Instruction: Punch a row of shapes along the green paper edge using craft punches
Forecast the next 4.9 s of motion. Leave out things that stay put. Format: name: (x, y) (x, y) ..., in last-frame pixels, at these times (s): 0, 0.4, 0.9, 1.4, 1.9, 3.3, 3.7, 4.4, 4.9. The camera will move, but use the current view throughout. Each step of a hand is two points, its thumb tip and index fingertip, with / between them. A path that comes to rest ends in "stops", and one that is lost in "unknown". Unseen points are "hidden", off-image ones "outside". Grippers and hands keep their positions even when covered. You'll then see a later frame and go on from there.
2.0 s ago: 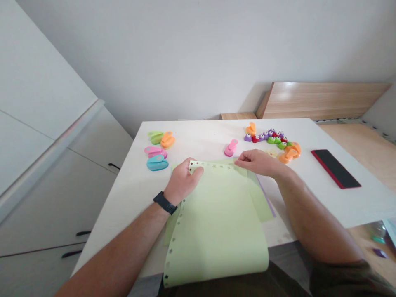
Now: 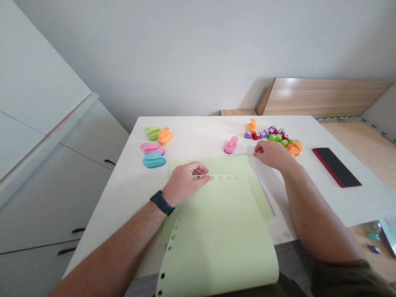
pink craft punch: (231, 146) (231, 146) (231, 146) (231, 146) (233, 144) (242, 137) stops
blue craft punch: (154, 160) (154, 160) (154, 160) (154, 160) (154, 160) (150, 157) (206, 144) (233, 152) (231, 154)
left hand: (210, 177)/(207, 174) (211, 177)/(207, 174) (209, 174)/(206, 171) (199, 168)/(198, 165) (198, 168)/(197, 165) (197, 168)/(198, 167) (198, 170)/(198, 168) stops
right hand: (257, 154)/(257, 153) (255, 152)/(257, 152) (251, 147)/(255, 150) (244, 143)/(246, 139) (235, 142)/(241, 139) (147, 156)/(152, 152) (206, 143)/(212, 141) (238, 149)/(231, 147) (238, 153)/(228, 153)

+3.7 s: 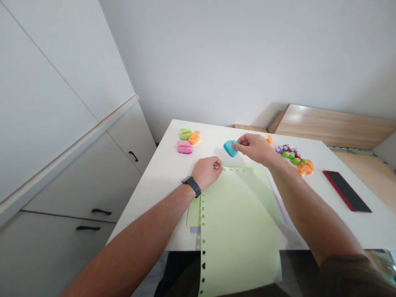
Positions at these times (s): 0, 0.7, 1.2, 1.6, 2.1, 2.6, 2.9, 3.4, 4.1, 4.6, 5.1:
blue craft punch: (231, 148) (251, 159) (249, 161) (248, 161) (248, 160) (247, 160) (248, 159) (249, 159) (249, 160) (249, 164) (249, 165)
right hand: (235, 146)/(238, 147) (258, 157)/(251, 154) (258, 160)/(249, 159) (255, 158)/(248, 153) (250, 159)/(249, 153) (250, 160)/(249, 152) (251, 160)/(250, 152) (253, 160)/(252, 151) (252, 162)/(250, 154) (253, 164)/(251, 157) (253, 164)/(252, 159)

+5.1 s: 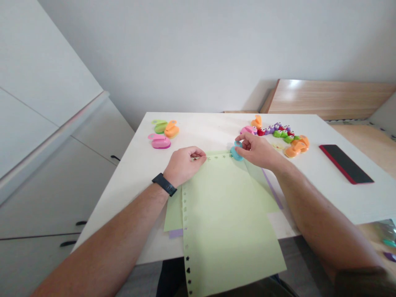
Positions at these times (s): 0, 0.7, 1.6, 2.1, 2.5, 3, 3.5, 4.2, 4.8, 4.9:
blue craft punch: (236, 152) (237, 153) (237, 152) (237, 153) (237, 154) (238, 153) (238, 151) (240, 142) stops
right hand: (239, 149)/(238, 143) (238, 146)/(239, 144) (239, 145)/(239, 150) (238, 145)/(239, 151) (237, 145)/(240, 152) (240, 144)/(245, 153) (238, 147)/(238, 140) (245, 138)/(244, 133) stops

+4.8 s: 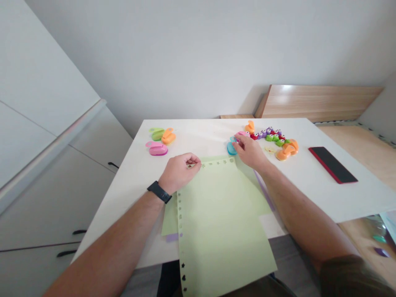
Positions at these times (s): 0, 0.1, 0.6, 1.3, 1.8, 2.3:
light green paper sheet with punched edges: (220, 221) (219, 221) (217, 220) (219, 221) (220, 219) (224, 209)
blue craft punch: (232, 147) (232, 147) (232, 147) (232, 147) (233, 145) (237, 137)
left hand: (200, 164)/(200, 164) (200, 164)/(199, 164) (197, 164)/(196, 164) (197, 164)/(197, 165) (197, 163)/(195, 164) (194, 157)/(194, 158)
right hand: (234, 143)/(234, 138) (236, 143)/(236, 140) (234, 161)/(233, 161) (264, 145)/(263, 146) (234, 145)/(239, 145) (235, 143)/(240, 151)

